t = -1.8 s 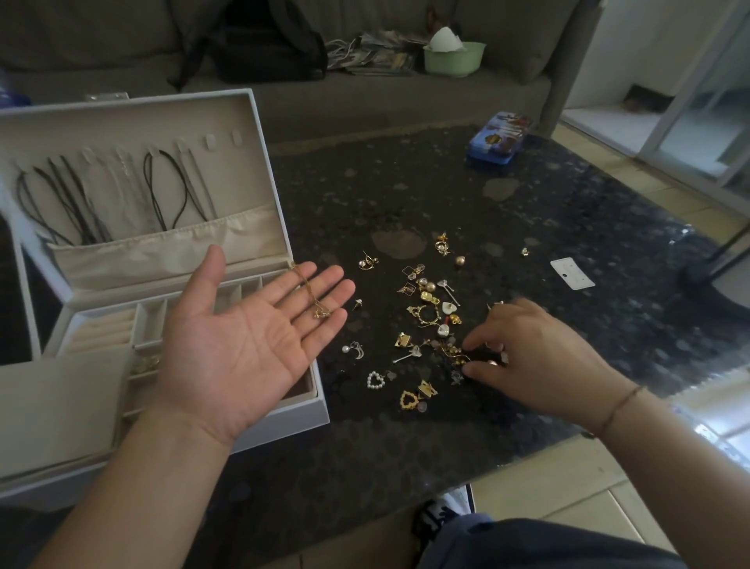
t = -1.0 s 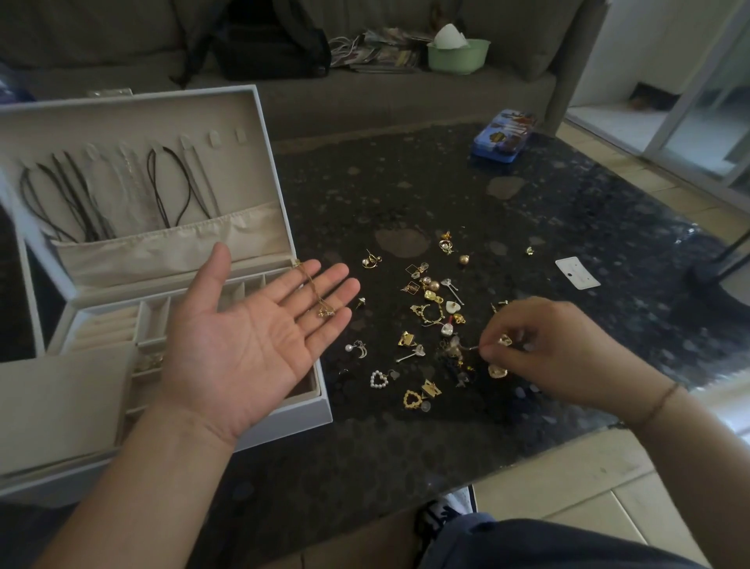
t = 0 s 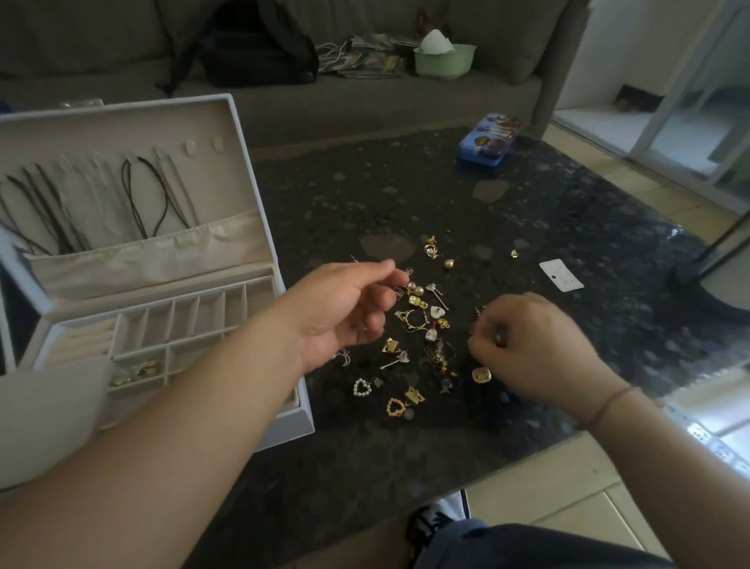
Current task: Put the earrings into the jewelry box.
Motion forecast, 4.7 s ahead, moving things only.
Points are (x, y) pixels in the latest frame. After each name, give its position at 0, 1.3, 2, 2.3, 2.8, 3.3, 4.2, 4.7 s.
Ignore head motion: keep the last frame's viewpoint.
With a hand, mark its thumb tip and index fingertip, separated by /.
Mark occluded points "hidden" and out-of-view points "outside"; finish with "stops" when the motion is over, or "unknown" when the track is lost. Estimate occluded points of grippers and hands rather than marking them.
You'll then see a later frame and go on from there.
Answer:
gold chain drop earring: hidden (363, 332) (367, 333) (368, 332) (283, 329) (182, 324) (200, 345) (209, 356)
left hand: (394, 266)/(409, 284) (364, 274)/(398, 287) (368, 278)/(401, 294) (368, 276)/(401, 295) (346, 278)/(383, 301) (187, 298)/(196, 320) (186, 343)/(226, 327) (202, 344)/(224, 317)
right hand: (471, 336)/(476, 343) (440, 353)/(445, 356) (422, 345)/(432, 348) (443, 344)/(441, 349) (342, 281)/(344, 288) (241, 276)/(247, 270) (269, 286)/(269, 286) (342, 303)/(329, 303)

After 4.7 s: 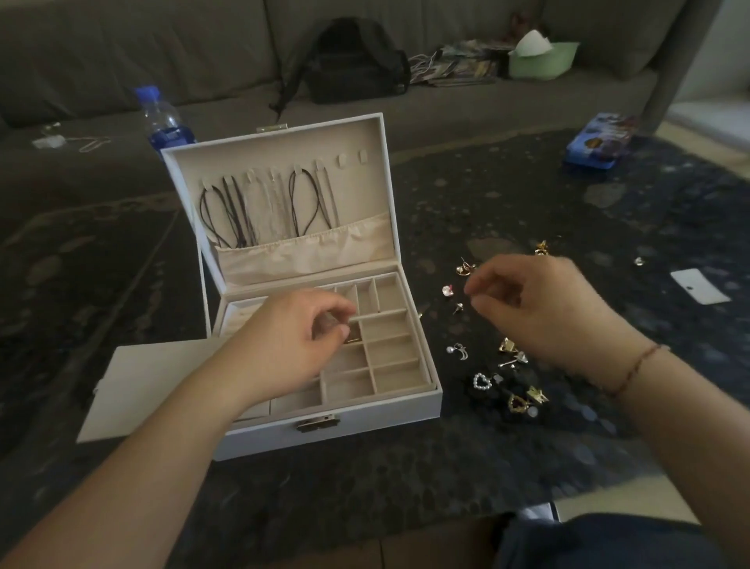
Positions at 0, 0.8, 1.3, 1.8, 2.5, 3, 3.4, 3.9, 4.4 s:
pearl heart earring: (483, 381) (477, 372) (499, 421) (506, 428) (538, 440) (530, 431) (508, 409) (508, 425) (493, 423)
left hand: (349, 326)/(366, 305) (481, 358)/(464, 340) (539, 438)/(512, 420) (533, 449)/(535, 438) (570, 451)/(563, 456) (546, 417)/(559, 447) (442, 374)/(484, 409) (436, 374)/(512, 410) (433, 383)/(495, 417)
right hand: (475, 299)/(465, 298) (470, 374)/(469, 364) (506, 417)/(510, 418) (528, 435)/(493, 413) (537, 419)/(529, 397) (626, 301)/(630, 296) (666, 321)/(653, 310) (559, 398)/(539, 376) (533, 399)/(527, 397)

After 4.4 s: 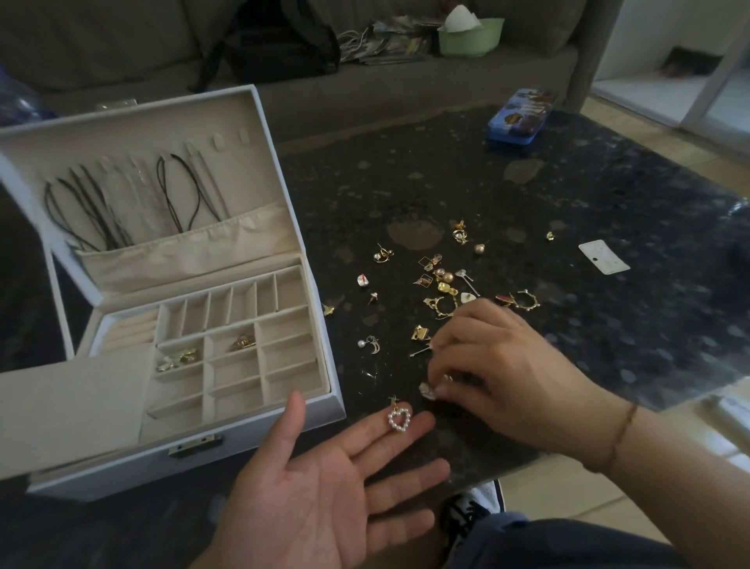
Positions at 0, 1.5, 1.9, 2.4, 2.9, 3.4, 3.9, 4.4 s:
pearl heart earring: (400, 419) (270, 323) (284, 317) (299, 321) (299, 323) (289, 329) stops
gold heart earring: (429, 391) (262, 313) (286, 309) (280, 331) hidden hidden hidden (277, 334)
silver key-shaped earring: (421, 351) (421, 351) (421, 351) (421, 351) (421, 351) (421, 351) (428, 349) (441, 381)
left hand: (327, 385)/(407, 411) (276, 322)/(291, 316) (290, 312)/(300, 298) (279, 310)/(293, 297) (291, 324)/(311, 303) (283, 328)/(301, 321) (354, 303)/(364, 303) (442, 390)/(437, 384)
right hand: (433, 391)/(431, 389) (347, 357)/(332, 325) (359, 347)/(343, 326) (405, 313)/(394, 297) (446, 287)/(439, 283) (469, 280)/(464, 277) (427, 343)/(426, 338) (432, 376)/(435, 381)

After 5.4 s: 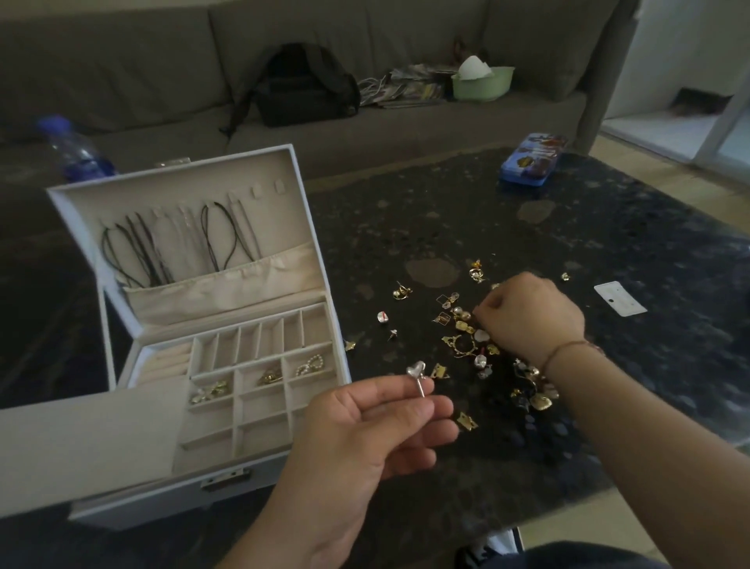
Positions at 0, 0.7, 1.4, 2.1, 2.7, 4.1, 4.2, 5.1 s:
silver key-shaped earring: (418, 375) (350, 403) (197, 409) (198, 428) stops
silver key-shaped earring: hidden hidden hidden (437, 274) (183, 420) (216, 421) stops
gold studded hoop earring: (462, 344) (462, 344) (462, 344) (462, 344) (462, 344) (465, 343) (462, 343) (408, 376)
left hand: (438, 415)/(449, 394) (367, 446)/(380, 414) (207, 408)/(215, 408) (197, 401)/(213, 405) (131, 415)/(157, 403) (378, 434)/(379, 412) (373, 430)/(379, 419) (397, 364)/(412, 370)
right hand: (478, 302)/(482, 319) (472, 315)/(475, 314) (487, 317)/(494, 327) (437, 278)/(439, 286) (186, 407)/(187, 404) (453, 337)/(458, 337) (444, 339)/(454, 341) (406, 347)/(408, 361)

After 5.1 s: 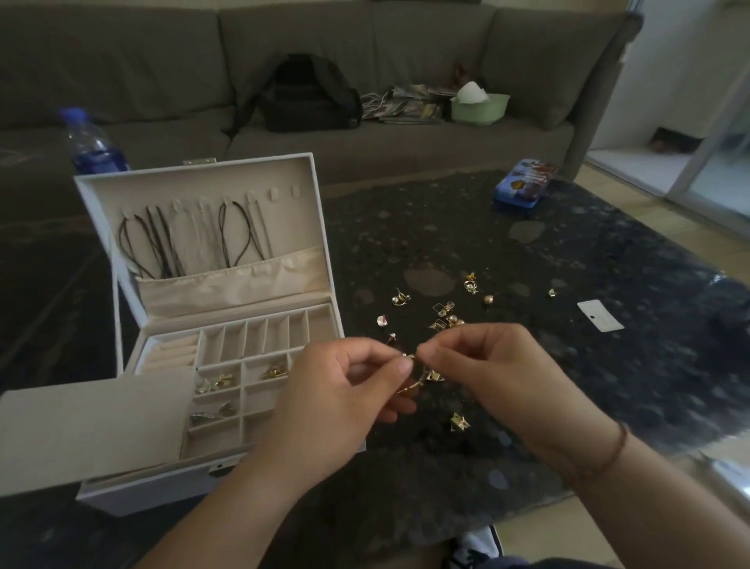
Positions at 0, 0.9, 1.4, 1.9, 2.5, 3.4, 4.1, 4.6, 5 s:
gold studded hoop earring: (411, 373) (390, 336) (379, 342) (348, 350) (313, 312) (319, 329) stops
gold studded hoop earring: hidden (540, 351) (382, 340) (349, 352) (313, 312) (319, 329) stops
left hand: (402, 362)/(415, 368) (379, 327)/(395, 333) (368, 332)/(392, 340) (335, 336)/(353, 342) (289, 338)/(298, 320) (301, 346)/(306, 335) (312, 349)/(321, 336) (440, 381)/(446, 358) (445, 378)/(449, 369)
right hand: (413, 346)/(413, 359) (534, 353)/(534, 349) (376, 331)/(387, 329) (343, 333)/(348, 332) (315, 301)/(315, 296) (327, 297)/(318, 297) (416, 282)/(401, 276) (477, 367)/(467, 371) (450, 448)/(447, 415)

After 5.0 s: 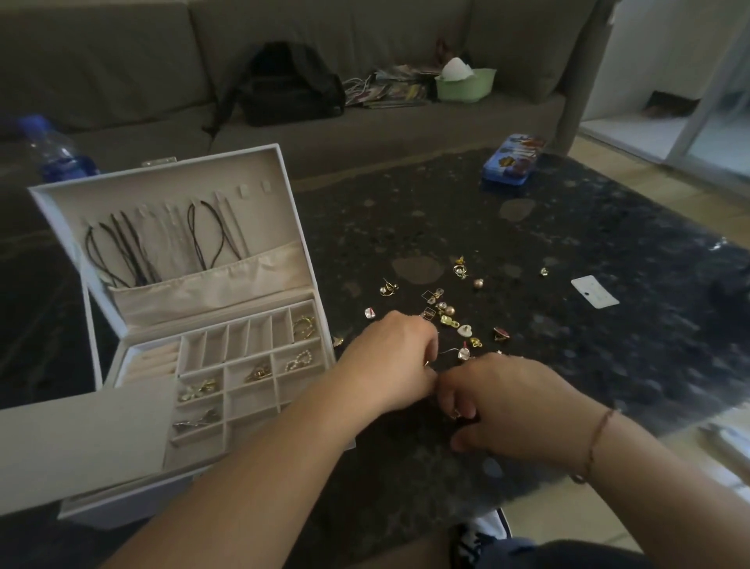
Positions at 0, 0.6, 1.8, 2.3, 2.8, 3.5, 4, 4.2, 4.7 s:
gold triangular earring: (429, 365) (307, 377) (228, 410) hidden hidden hidden hidden (246, 404) (246, 404)
gold triangular earring: (455, 417) (406, 396) hidden hidden (265, 399) stops
silver moon and pearl earring: (375, 375) (375, 375) (375, 375) (375, 375) (375, 375) (375, 375) (379, 376) (394, 382) (437, 438)
left hand: (435, 368)/(439, 358) (295, 381)/(315, 362) (228, 413)/(235, 406) (230, 416)/(237, 411) (247, 406)/(252, 394) (252, 392)/(257, 401) (325, 412)/(334, 406) (457, 484)/(454, 452) (417, 401)/(457, 402)
right hand: (442, 440)/(438, 405) (410, 388)/(402, 393) (356, 352)/(340, 354) (239, 378)/(237, 381) (343, 280)/(331, 273) (366, 374)/(367, 355) (387, 377)/(385, 379) (416, 388)/(408, 375) (444, 425)/(438, 413)

